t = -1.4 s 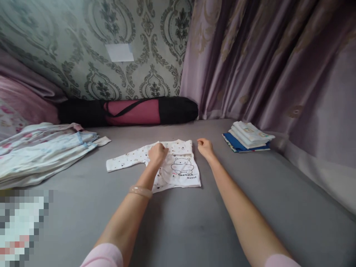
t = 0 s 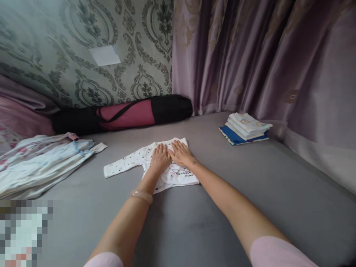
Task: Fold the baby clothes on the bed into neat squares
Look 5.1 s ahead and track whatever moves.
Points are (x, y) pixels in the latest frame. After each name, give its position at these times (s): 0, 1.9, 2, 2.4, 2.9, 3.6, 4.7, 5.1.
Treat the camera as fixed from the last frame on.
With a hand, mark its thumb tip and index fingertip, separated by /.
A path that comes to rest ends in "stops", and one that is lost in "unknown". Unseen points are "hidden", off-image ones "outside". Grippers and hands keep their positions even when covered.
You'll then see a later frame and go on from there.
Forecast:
left hand: (168, 153)/(165, 145) (188, 151)/(186, 154) (188, 152)/(186, 154) (185, 158)/(188, 151) (170, 152)/(173, 147) (146, 167)/(151, 161) (104, 163)/(104, 165) (104, 163)/(103, 164)
right hand: (170, 150)/(173, 143) (178, 179)/(170, 170) (178, 184)/(169, 173) (178, 204)/(169, 185) (175, 211)/(167, 205) (149, 212)/(143, 194) (145, 154)/(150, 145) (144, 156)/(145, 147)

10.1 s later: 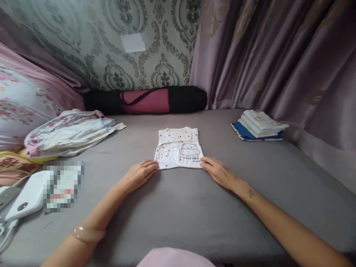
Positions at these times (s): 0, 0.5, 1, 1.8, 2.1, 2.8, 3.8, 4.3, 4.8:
white patterned baby shirt: (179, 148) (179, 144) (178, 138) (178, 134) stops
left hand: (156, 171)/(161, 169) (154, 158)/(157, 157) (157, 142)/(158, 141) (161, 128)/(162, 127) (161, 129)/(162, 129) (170, 129)/(171, 129) (173, 135)/(166, 130) (169, 135)/(163, 130) (168, 135)/(163, 130)
right hand: (206, 168)/(199, 167) (207, 159)/(200, 157) (203, 140)/(198, 139) (197, 127)/(194, 126) (196, 128)/(195, 126) (184, 128)/(180, 128) (185, 132)/(187, 128) (191, 132)/(192, 127) (194, 132)/(196, 127)

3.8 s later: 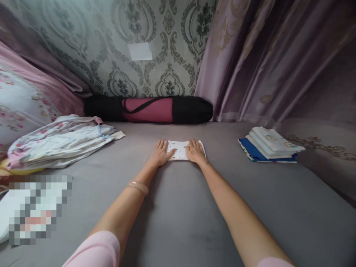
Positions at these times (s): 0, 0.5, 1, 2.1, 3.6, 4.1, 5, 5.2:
left hand: (174, 150)/(167, 142) (170, 149)/(164, 142) (169, 149)/(164, 142) (161, 156)/(162, 149) (158, 154)/(159, 147) (155, 150)/(156, 145) (159, 150)/(157, 152) (162, 151)/(158, 153)
right hand: (188, 146)/(190, 141) (194, 147)/(195, 141) (197, 147)/(199, 141) (190, 148)/(192, 141) (166, 149)/(165, 144) (157, 149)/(159, 141) (205, 146)/(205, 147) (200, 148)/(201, 150)

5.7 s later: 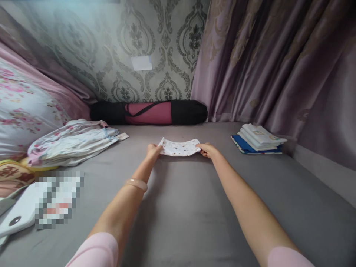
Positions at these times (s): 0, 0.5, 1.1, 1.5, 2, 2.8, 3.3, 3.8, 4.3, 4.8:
white patterned baby shirt: (180, 148) (182, 163) (181, 165) (179, 162) (171, 162) stops
left hand: (163, 148)/(161, 149) (159, 162)/(158, 160) (180, 161)/(181, 159) (181, 164)/(182, 156) (177, 167)/(180, 157) (157, 158)/(159, 164) (160, 162)/(160, 164) (154, 158)/(157, 159) (153, 159)/(156, 159) (150, 158)/(153, 158)

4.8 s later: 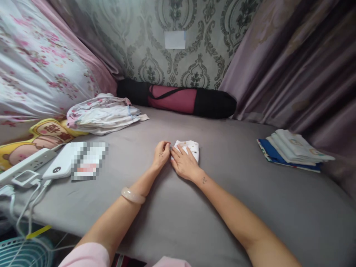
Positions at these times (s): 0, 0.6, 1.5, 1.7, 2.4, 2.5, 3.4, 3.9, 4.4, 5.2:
white patterned baby shirt: (186, 154) (185, 154) (189, 151) (184, 142) (191, 147) (191, 147) (191, 147) (191, 147) (189, 147) (195, 145)
left hand: (168, 144)/(171, 145) (180, 148)/(174, 151) (190, 147)/(185, 147) (187, 136)/(183, 135) (200, 132)/(198, 132) (201, 138)/(200, 132) (205, 145)/(202, 137) (192, 145)/(189, 138) (182, 137)/(175, 139) (196, 143)/(189, 136)
right hand: (171, 161)/(169, 151) (184, 153)/(184, 145) (221, 140)/(210, 141) (222, 141)/(210, 141) (221, 141)/(211, 143) (221, 141)/(211, 143) stops

